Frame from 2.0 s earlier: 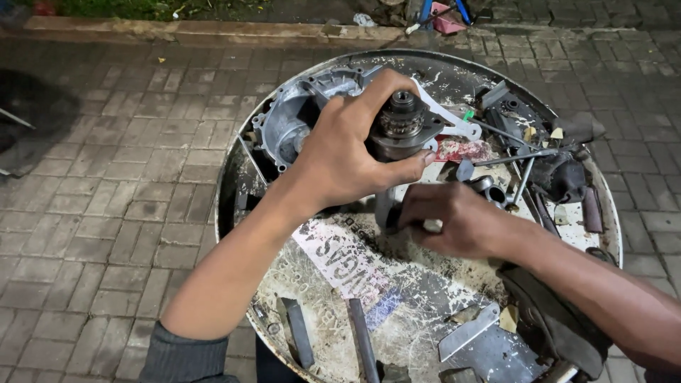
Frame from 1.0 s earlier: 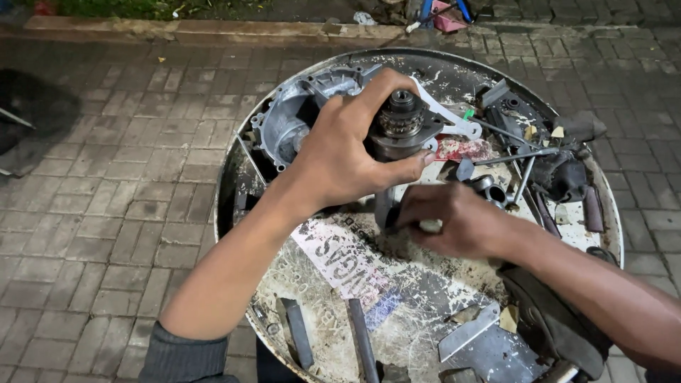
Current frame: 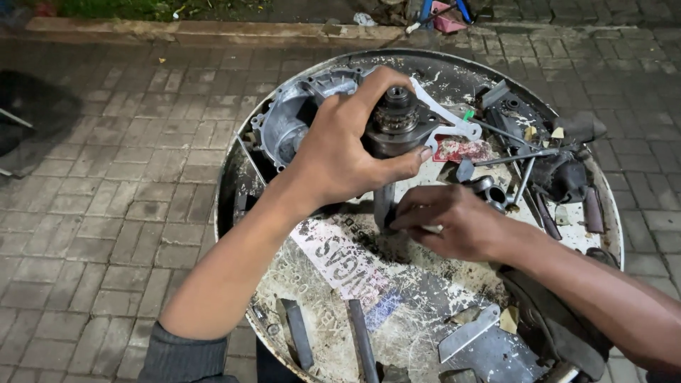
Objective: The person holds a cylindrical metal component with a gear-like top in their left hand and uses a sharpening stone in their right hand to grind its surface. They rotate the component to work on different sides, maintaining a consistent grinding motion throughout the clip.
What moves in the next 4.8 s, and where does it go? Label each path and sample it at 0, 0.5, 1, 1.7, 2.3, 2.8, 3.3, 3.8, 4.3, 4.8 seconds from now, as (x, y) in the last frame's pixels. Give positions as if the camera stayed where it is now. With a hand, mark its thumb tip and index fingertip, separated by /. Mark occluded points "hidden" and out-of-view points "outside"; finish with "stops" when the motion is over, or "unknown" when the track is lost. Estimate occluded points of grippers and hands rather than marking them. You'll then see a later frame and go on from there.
metal crankshaft with gear top: (394, 145) (393, 147) (395, 146) (394, 145) (396, 146) (400, 147) (397, 148) (405, 156) (407, 159) (414, 167)
small dark sharpening stone: (389, 220) (388, 220) (391, 216) (398, 201) (395, 213) (392, 220) stops
left hand: (424, 161)/(413, 99) (424, 162)/(412, 100) (425, 159)/(411, 101) (427, 160)/(413, 98) (425, 160)/(414, 100) (425, 167)/(417, 101) (424, 167)/(415, 103) (438, 165)/(429, 115) (433, 176)/(435, 109) (444, 190)/(438, 129)
right hand: (403, 228)/(393, 228) (405, 234)/(393, 236) (409, 214)/(397, 216) (406, 206)/(403, 197) (402, 221)/(404, 222) (395, 231)/(395, 226) (397, 242)/(401, 243) (397, 238)/(400, 239) (393, 247)/(394, 245) (400, 253)/(399, 244)

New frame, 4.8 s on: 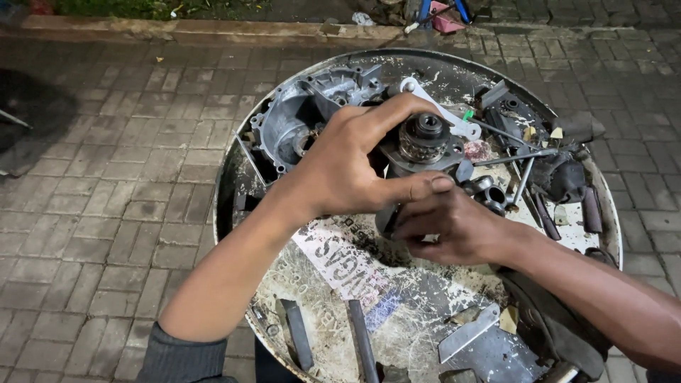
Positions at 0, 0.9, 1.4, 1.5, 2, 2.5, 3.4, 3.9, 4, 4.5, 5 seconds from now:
left hand: (445, 190)/(440, 129) (439, 208)/(449, 93) (442, 203)/(449, 99) (441, 198)/(453, 109) (433, 198)/(447, 116) (433, 200)/(448, 116) (435, 201)/(446, 117) (439, 203)/(446, 115) (432, 201)/(445, 116) stops
right hand: (400, 253)/(399, 243) (406, 236)/(396, 219) (399, 249)/(394, 244) (399, 228)/(396, 223) (402, 230)/(401, 226) (406, 234)/(397, 228) (395, 252)/(403, 251) (403, 241)/(409, 251) (398, 256)/(404, 254) stops

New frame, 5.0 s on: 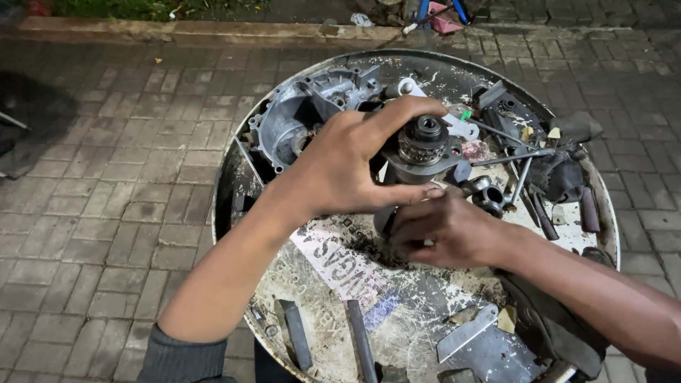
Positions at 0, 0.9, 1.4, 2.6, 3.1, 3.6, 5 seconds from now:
small dark sharpening stone: (389, 227) (391, 223) (389, 227) (393, 219) (390, 226) (390, 227) (448, 183)
left hand: (429, 197)/(442, 118) (433, 200)/(444, 116) (432, 199)/(442, 118) (437, 189)/(438, 94) (410, 171)/(438, 97) (435, 182)/(445, 98) (435, 192)/(453, 131)
right hand: (397, 253)/(400, 252) (399, 241)/(397, 241) (393, 258)/(397, 249) (404, 234)/(393, 227) (400, 252)/(399, 249) (400, 256)/(396, 252) (433, 188)/(425, 174)

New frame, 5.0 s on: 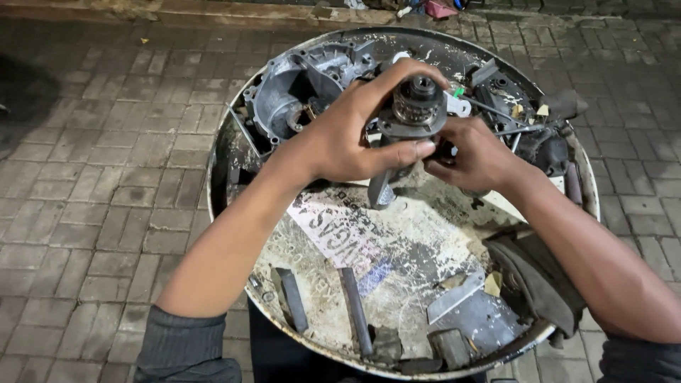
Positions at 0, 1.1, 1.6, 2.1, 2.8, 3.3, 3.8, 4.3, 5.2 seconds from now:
metal crankshaft with gear top: (405, 136) (400, 122) (393, 131) (380, 111) (369, 90) (374, 101) (380, 108) (371, 100) (370, 102)
small dark sharpening stone: (439, 155) (433, 162) (387, 192) (370, 191) (380, 186) (375, 190) (375, 192) (376, 194) (379, 188)
left hand: (426, 150)/(444, 90) (430, 139)/(415, 74) (418, 137)/(420, 83) (395, 116)/(399, 77) (396, 88)/(387, 58) (402, 109)/(394, 65) (405, 120)/(401, 68) (401, 108)/(391, 67) (403, 112)/(389, 66)
right hand: (425, 160)/(417, 146) (428, 166)/(422, 156) (388, 198)/(388, 200) (380, 214)/(383, 214) (395, 192)/(391, 199) (380, 203)/(375, 200) (377, 210)/(383, 213) (378, 208)/(382, 206) (382, 202)/(382, 200)

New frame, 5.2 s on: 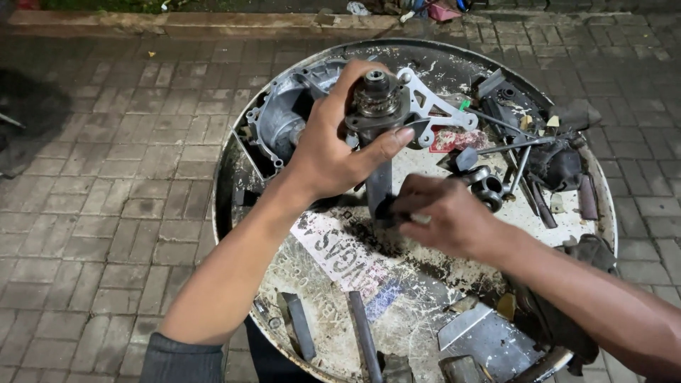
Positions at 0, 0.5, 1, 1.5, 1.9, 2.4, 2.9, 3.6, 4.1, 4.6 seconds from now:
metal crankshaft with gear top: (376, 128) (375, 124) (376, 124) (374, 124) (374, 124) (374, 124) (377, 124) (388, 122) (395, 132) (377, 132)
small dark sharpening stone: (386, 209) (390, 206) (390, 205) (387, 209) (389, 205) (395, 197) (396, 198) (423, 179) (420, 181) (405, 197)
left hand: (410, 138)/(395, 90) (408, 131)/(393, 88) (409, 132)/(394, 85) (407, 133)/(392, 89) (407, 131)/(392, 87) (408, 134)/(391, 86) (406, 136)/(395, 76) (406, 132)/(402, 51) (412, 147)/(412, 64) (413, 141)/(382, 76)
right hand: (390, 223)/(389, 220) (391, 218)/(402, 217) (394, 216)/(393, 205) (396, 216)/(400, 220) (401, 201)/(396, 205) (402, 199)/(401, 189) (404, 193)/(404, 190) (418, 186)/(420, 189) (415, 199)/(415, 194) (413, 202)/(406, 197)

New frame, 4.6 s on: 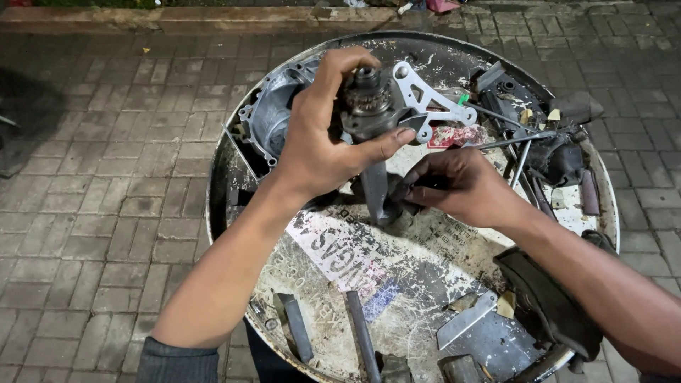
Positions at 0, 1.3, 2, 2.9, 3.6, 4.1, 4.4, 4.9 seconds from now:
metal crankshaft with gear top: (370, 130) (394, 162) (387, 154) (386, 150) (388, 148) (390, 153) stops
small dark sharpening stone: (402, 195) (405, 206) (399, 203) (389, 214) (391, 207) (392, 203) (383, 213) (382, 219)
left hand: (408, 139)/(375, 70) (417, 184)/(418, 101) (420, 170)/(411, 95) (420, 166)/(409, 93) (421, 166)/(410, 92) (418, 171)/(413, 93) (418, 171)/(413, 96) (421, 176)/(420, 95)
right hand: (410, 200)/(403, 195) (410, 206)/(400, 208) (400, 216)/(385, 187) (396, 227)/(397, 230) (403, 223)/(399, 212) (408, 203)/(403, 216) (403, 219)/(393, 234) (401, 234)/(388, 238)

